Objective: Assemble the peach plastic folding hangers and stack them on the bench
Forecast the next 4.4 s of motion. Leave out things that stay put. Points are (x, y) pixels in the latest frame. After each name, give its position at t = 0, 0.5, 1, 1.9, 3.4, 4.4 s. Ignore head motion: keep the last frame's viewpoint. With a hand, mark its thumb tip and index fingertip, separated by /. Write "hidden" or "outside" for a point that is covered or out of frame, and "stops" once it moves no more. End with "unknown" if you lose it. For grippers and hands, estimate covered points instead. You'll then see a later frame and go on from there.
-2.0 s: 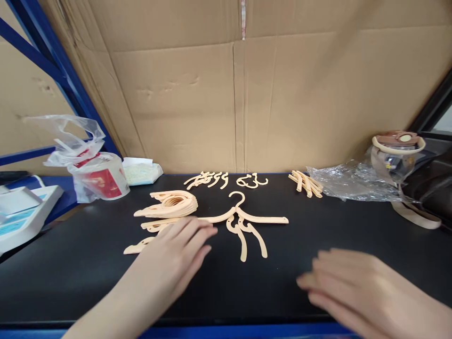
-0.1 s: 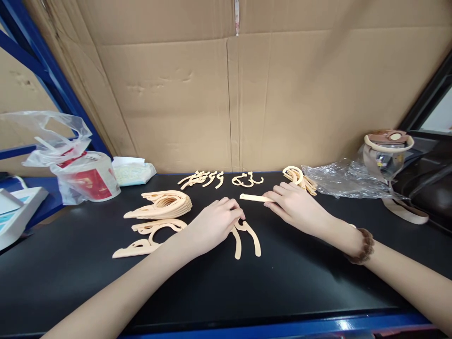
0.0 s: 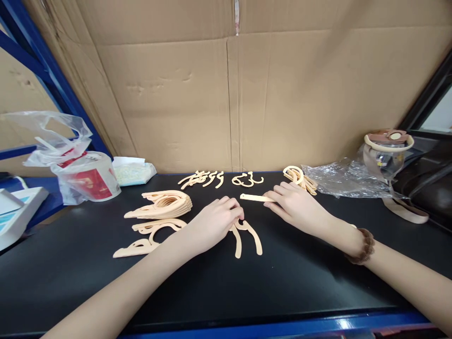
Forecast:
peach curved hanger clip: (254, 234) (256, 235) (246, 192) (228, 208) (233, 217) (234, 220)
left hand: (235, 218)/(241, 223) (227, 213)/(241, 220) (231, 182)/(234, 187) (249, 214)/(227, 213) (249, 221)/(229, 225) (249, 224)/(228, 224)
right hand: (266, 203)/(266, 200) (267, 202)/(268, 200) (271, 195)/(276, 199) (263, 211)/(266, 206) (266, 213)/(270, 208) (266, 218)/(272, 211)

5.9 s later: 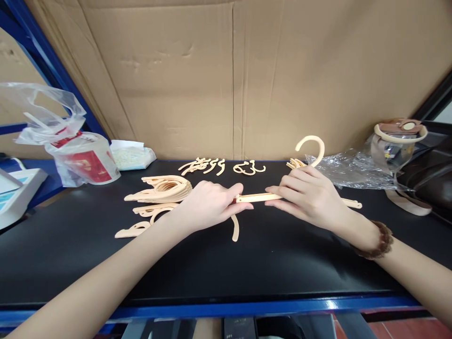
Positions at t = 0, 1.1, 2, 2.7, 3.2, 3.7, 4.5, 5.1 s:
left hand: (251, 206)/(232, 201) (255, 215)/(239, 213) (249, 208)/(240, 204) (252, 210)/(238, 212) (249, 208)/(240, 201) (250, 206)/(247, 198) (250, 209)/(240, 209) (246, 204)/(248, 189)
right hand: (271, 201)/(273, 193) (274, 210)/(273, 202) (269, 204)/(269, 198) (272, 202)/(273, 196) (266, 206)/(270, 205) (268, 203)/(268, 198) (268, 206)/(268, 204) (265, 204)/(269, 205)

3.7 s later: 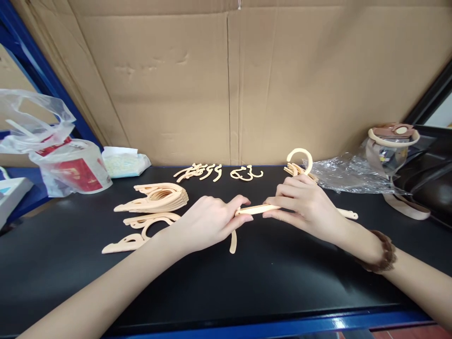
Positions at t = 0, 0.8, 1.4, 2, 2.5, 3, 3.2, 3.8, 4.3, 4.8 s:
peach folding hanger: (297, 193) (295, 195) (293, 197) (284, 195) (281, 191) (266, 200) (262, 204) (253, 216) (229, 189) (233, 204)
peach curved hanger clip: hidden hidden hidden (244, 174) (235, 178) (226, 182) (231, 177) (232, 175) hidden hidden
left hand: (249, 215)/(245, 206) (248, 219)/(238, 218) (244, 214)/(246, 198) (228, 197)/(246, 204) (234, 208)/(255, 198) (221, 191)/(242, 192) (223, 183)/(227, 154) (259, 213)/(260, 201) (220, 171)/(226, 172) (229, 177)/(233, 183)
right hand: (267, 213)/(267, 207) (267, 216)/(267, 213) (263, 213)/(268, 214) (266, 209)/(263, 191) (270, 199)/(264, 181) (270, 199)/(270, 197) (267, 207)/(265, 204) (260, 223)/(263, 219) (259, 213)/(259, 193) (259, 219)/(249, 195)

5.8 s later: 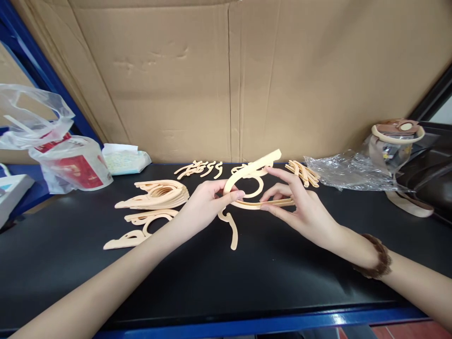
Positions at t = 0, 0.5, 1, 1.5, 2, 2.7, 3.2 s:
peach folding hanger: (240, 195) (225, 184) (221, 178) (219, 178) (218, 180) (215, 184) (197, 211)
peach curved hanger clip: (258, 171) (205, 148) (193, 144) (195, 141) (194, 140) (156, 151) (145, 277)
peach curved hanger clip: (232, 226) (232, 226) (255, 214) (268, 197) (286, 181) (288, 180) (282, 189)
left hand: (247, 193)/(240, 204) (237, 179)/(232, 183) (236, 178)/(231, 174) (235, 177)/(229, 179) (236, 181)/(230, 180) (240, 186)/(226, 183) (261, 211)/(255, 206)
right hand: (266, 206)/(265, 171) (266, 216)/(254, 206) (256, 226)/(254, 211) (264, 202)/(267, 201) (273, 182)/(286, 194) (274, 181)/(280, 193) (267, 198)/(265, 203)

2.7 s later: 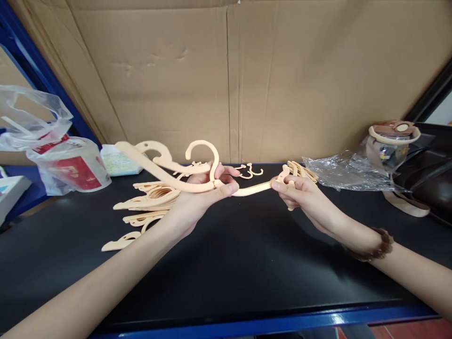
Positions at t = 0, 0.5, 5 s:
peach folding hanger: (214, 185) (196, 212) (199, 240)
peach curved hanger clip: (155, 153) (143, 278) hidden
peach curved hanger clip: (286, 181) (281, 189) hidden
left hand: (239, 186)/(225, 184) (260, 212)/(253, 207) (256, 217)/(261, 226)
right hand: (273, 182)/(279, 194) (266, 199)/(264, 204) unknown

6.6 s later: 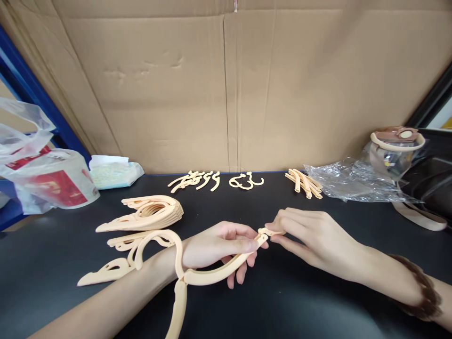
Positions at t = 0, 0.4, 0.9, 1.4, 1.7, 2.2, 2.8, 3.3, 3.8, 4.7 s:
peach folding hanger: (184, 277) (181, 282) (179, 283) (180, 282) (181, 290) (230, 248) (236, 207) (239, 210) (239, 212) (271, 196)
peach curved hanger clip: hidden hidden hidden hidden hidden hidden (208, 257) (208, 259) (206, 259) (231, 217)
peach curved hanger clip: (270, 232) (265, 233) (267, 243) (272, 255) (277, 254) (310, 210) (305, 185) (307, 174) (284, 206) (300, 171)
left hand: (262, 244)/(267, 251) (259, 246)/(263, 250) (263, 256)/(262, 258) (269, 265)/(269, 270) (269, 265)/(277, 272) (247, 209)/(265, 221) (248, 207)/(253, 208) (253, 214)/(256, 217) (252, 216)/(256, 213) (250, 217)/(246, 209)
right hand: (277, 238)/(273, 239) (279, 240)/(279, 243) (284, 251)/(281, 253) (278, 264)/(277, 262) (275, 264)/(270, 260) (293, 230)/(302, 223) (296, 197)/(293, 173) (298, 187)/(307, 160) (288, 224)/(273, 198) (309, 174)/(300, 166)

